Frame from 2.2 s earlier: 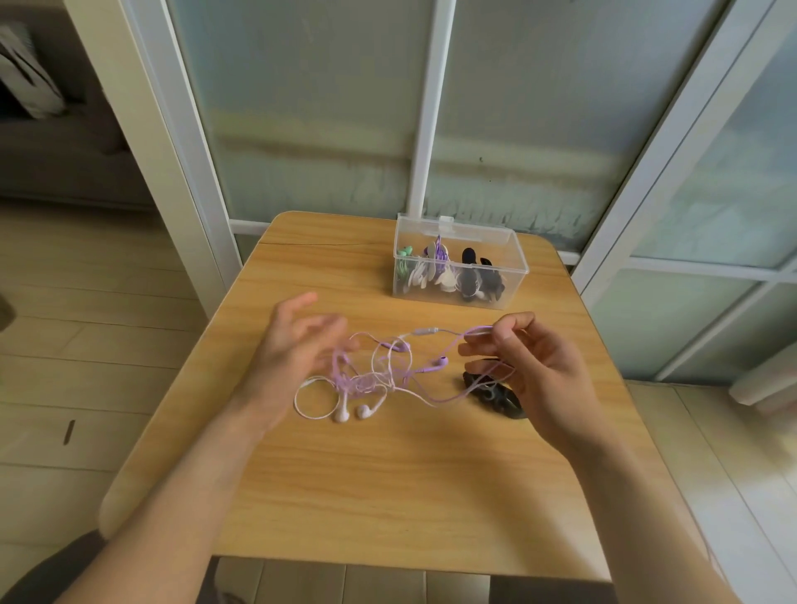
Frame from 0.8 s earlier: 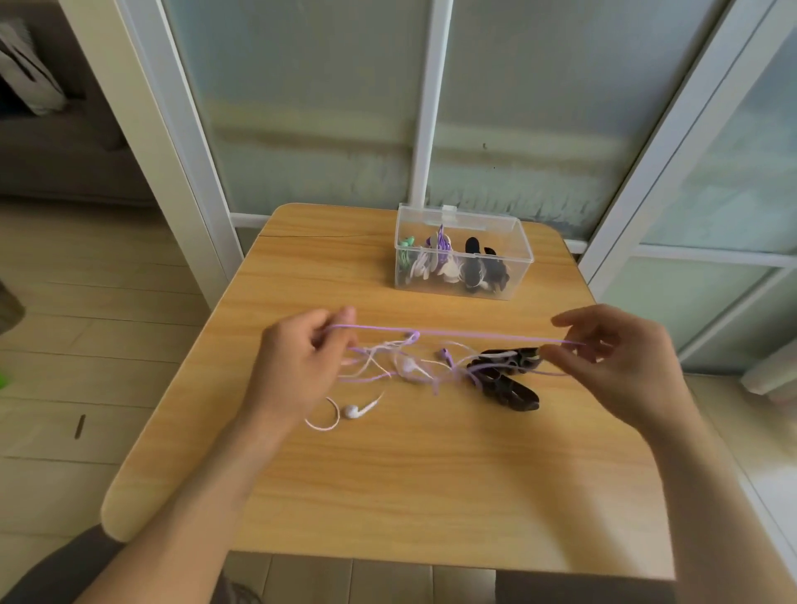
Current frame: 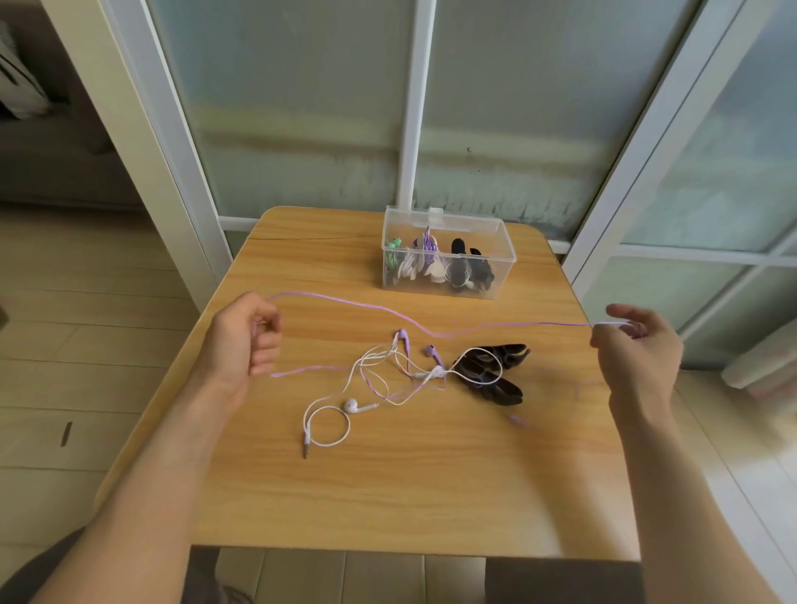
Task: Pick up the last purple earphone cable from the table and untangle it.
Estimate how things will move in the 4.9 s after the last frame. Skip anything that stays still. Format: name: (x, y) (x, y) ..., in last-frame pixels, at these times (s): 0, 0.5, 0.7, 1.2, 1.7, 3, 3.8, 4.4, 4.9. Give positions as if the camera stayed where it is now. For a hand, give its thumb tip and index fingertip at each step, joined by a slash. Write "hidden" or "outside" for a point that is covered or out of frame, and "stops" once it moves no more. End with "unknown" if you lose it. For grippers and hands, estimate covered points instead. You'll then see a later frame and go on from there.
purple earphone cable: (430, 331) (426, 343) (422, 369) (472, 316) (497, 352) (442, 352) (457, 362) (498, 365) (536, 359)
white earphone cable: (374, 386) (374, 386) (398, 392) (350, 410) (365, 409) (406, 404) (370, 420) (378, 370) (361, 299)
left hand: (272, 308)/(276, 327) (377, 352)/(394, 356) (402, 384)/(398, 384) (349, 343)/(347, 354) (392, 366)/(393, 380) (381, 362)/(382, 361) (373, 365)/(386, 372) (408, 406)/(360, 304) (360, 277)/(358, 284)
right hand: (599, 338)/(603, 308) (457, 341)/(462, 296) (401, 372)/(408, 373) (614, 283)/(607, 296) (388, 376)/(388, 347) (470, 320)/(460, 332) (472, 316)/(459, 329) (445, 344)/(442, 360) (439, 350)/(438, 367)

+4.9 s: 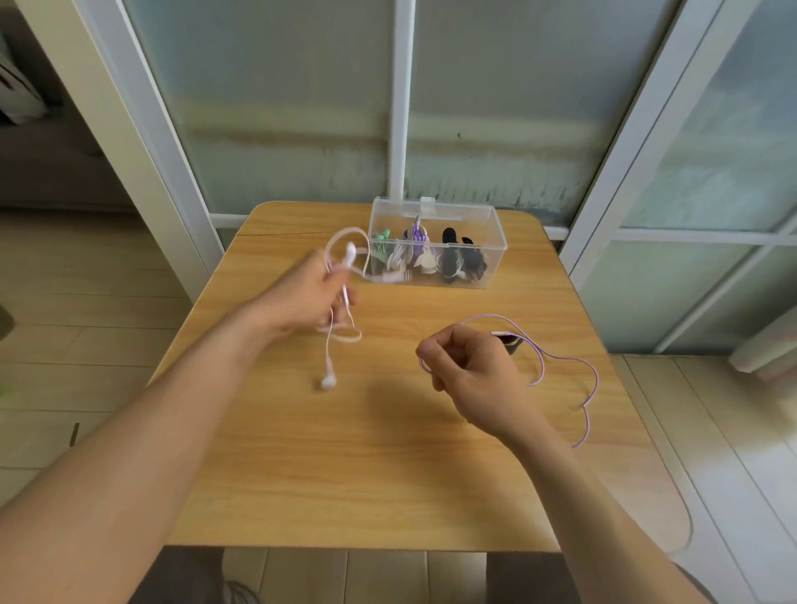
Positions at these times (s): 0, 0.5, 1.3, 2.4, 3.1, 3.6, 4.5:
purple earphone cable: (523, 349) (516, 355) (520, 357) (442, 353) (375, 357) (421, 315) (405, 337)
white earphone cable: (346, 293) (350, 287) (316, 285) stops
left hand: (344, 270)/(345, 277) (360, 279)/(341, 281) (431, 370)/(434, 364) (357, 343)/(366, 337) (390, 365)/(400, 400) (318, 312)/(321, 336) (355, 363)/(368, 382)
right hand: (424, 342)/(423, 360) (402, 377)/(404, 393) (397, 367)/(393, 373) (515, 422)/(508, 414) (391, 399)/(381, 369) (519, 313)/(522, 310) (436, 359)/(454, 305)

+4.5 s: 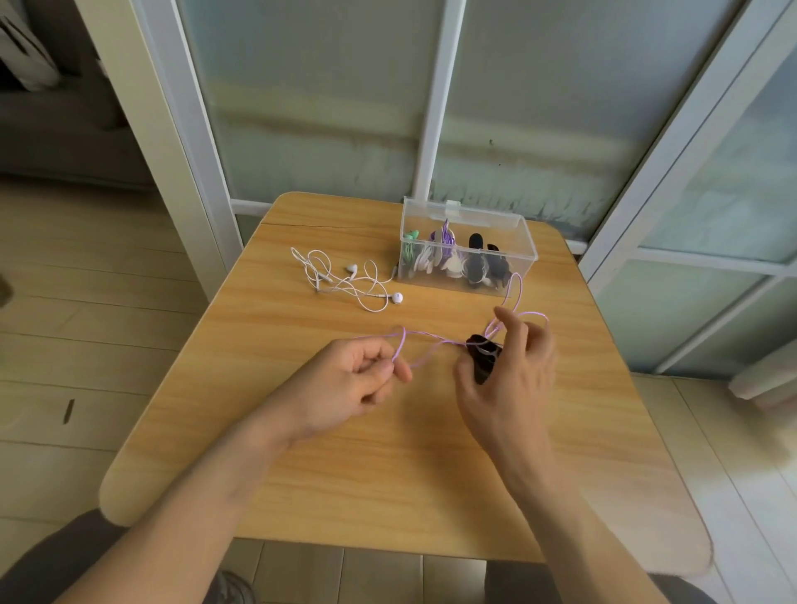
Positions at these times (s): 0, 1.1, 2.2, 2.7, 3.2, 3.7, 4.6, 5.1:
purple earphone cable: (442, 340) (439, 340) (414, 346) (434, 359) (424, 319) (396, 367) (404, 367) (397, 347)
left hand: (389, 362)/(402, 382) (402, 335)/(400, 337) (391, 332)/(397, 323) (402, 359)/(403, 382) (328, 297)/(311, 326) (358, 326)/(329, 345) (389, 348)/(359, 368) (383, 318)/(407, 311)
right hand: (466, 364)/(488, 311) (397, 387)/(391, 398) (386, 406)/(375, 365) (426, 365)/(438, 366) (573, 310)/(570, 335) (516, 415)/(484, 323) (403, 371)/(399, 377) (426, 359)/(425, 371)

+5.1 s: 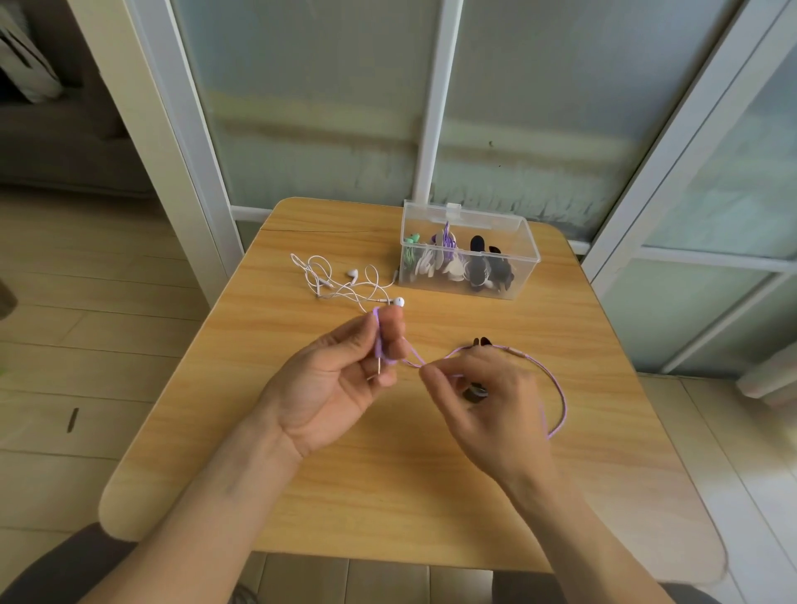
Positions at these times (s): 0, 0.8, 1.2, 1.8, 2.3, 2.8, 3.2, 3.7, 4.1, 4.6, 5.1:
purple earphone cable: (398, 355) (426, 378) (402, 352) (407, 371) (408, 349) (404, 351) (411, 365) (371, 336) (410, 411) (393, 364) (357, 320)
left hand: (383, 326)/(408, 318) (417, 378)/(426, 406) (401, 347)/(401, 329) (390, 383)/(411, 385) (402, 349)/(434, 343) (412, 363)/(415, 366) (402, 339)/(395, 375) (384, 338)/(389, 308) (411, 378)/(400, 408) (374, 309)/(369, 355) (328, 288)/(333, 315)
right hand: (429, 366)/(428, 379) (446, 372)/(449, 378) (424, 378)/(410, 361) (423, 382)/(445, 380) (447, 360)/(441, 373) (414, 391)/(409, 392) (447, 358)/(446, 372) (381, 414)/(364, 405) (415, 411)/(411, 418) (428, 380)/(418, 412) (436, 367)/(434, 378)

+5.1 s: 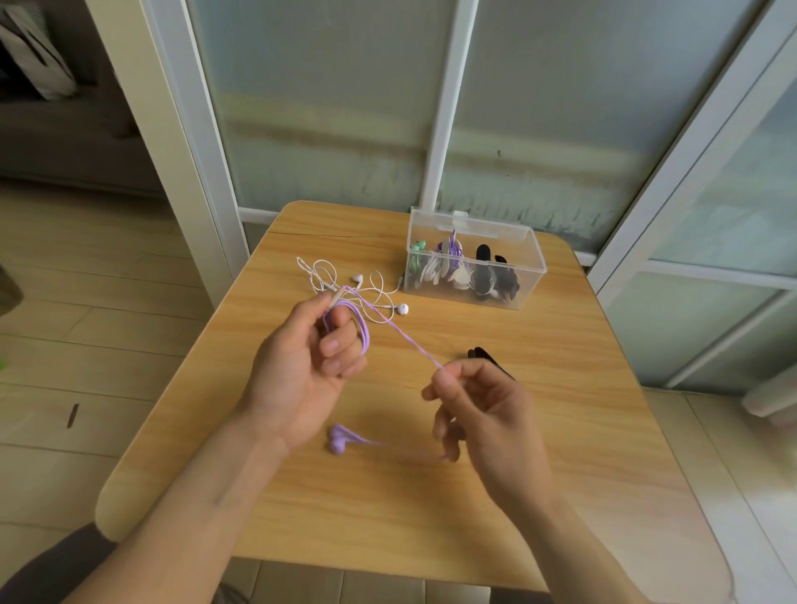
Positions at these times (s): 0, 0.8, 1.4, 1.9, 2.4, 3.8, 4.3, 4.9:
purple earphone cable: (361, 326) (343, 323) (326, 297) (384, 364) (386, 341) (400, 406) (400, 396) (504, 394)
left hand: (333, 293)/(337, 321) (323, 289)/(322, 324) (290, 282)/(318, 271) (378, 350)/(372, 372) (364, 311)/(387, 341) (386, 390)/(371, 405) (391, 371)/(388, 368) (413, 387)/(415, 370)
right hand: (440, 376)/(436, 388) (456, 408)/(465, 402) (451, 384)/(462, 458) (444, 386)/(430, 406) (456, 372)/(447, 388) (396, 408)/(393, 410) (406, 397)/(399, 407) (520, 365)/(515, 374)

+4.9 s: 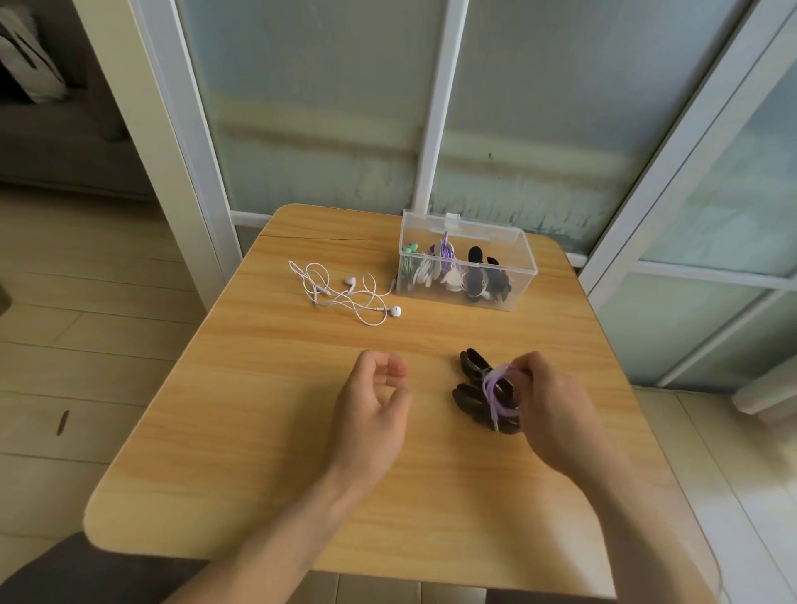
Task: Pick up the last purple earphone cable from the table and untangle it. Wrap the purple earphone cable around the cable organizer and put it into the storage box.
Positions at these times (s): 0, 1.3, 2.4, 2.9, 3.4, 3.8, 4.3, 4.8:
purple earphone cable: (497, 395) (488, 387) (451, 403) (434, 413) (419, 423) (432, 428) (460, 396) (443, 388)
black cable organizer: (483, 408) (423, 410) (409, 414) (417, 395) (411, 389) (416, 397) (436, 405) (435, 372)
left hand: (406, 389)/(408, 371) (451, 381)/(438, 401) (429, 388)/(430, 402) (436, 381)/(418, 397) (426, 382)/(435, 371) (435, 376)/(424, 377) (445, 413)/(443, 377) (427, 398)/(449, 356)
right hand: (512, 365)/(507, 375) (484, 372)/(461, 386) (448, 388)/(439, 403) (442, 392)/(423, 406) (410, 400)/(396, 437) (421, 402)/(407, 439) (450, 406)/(434, 396) (448, 395)/(454, 378)

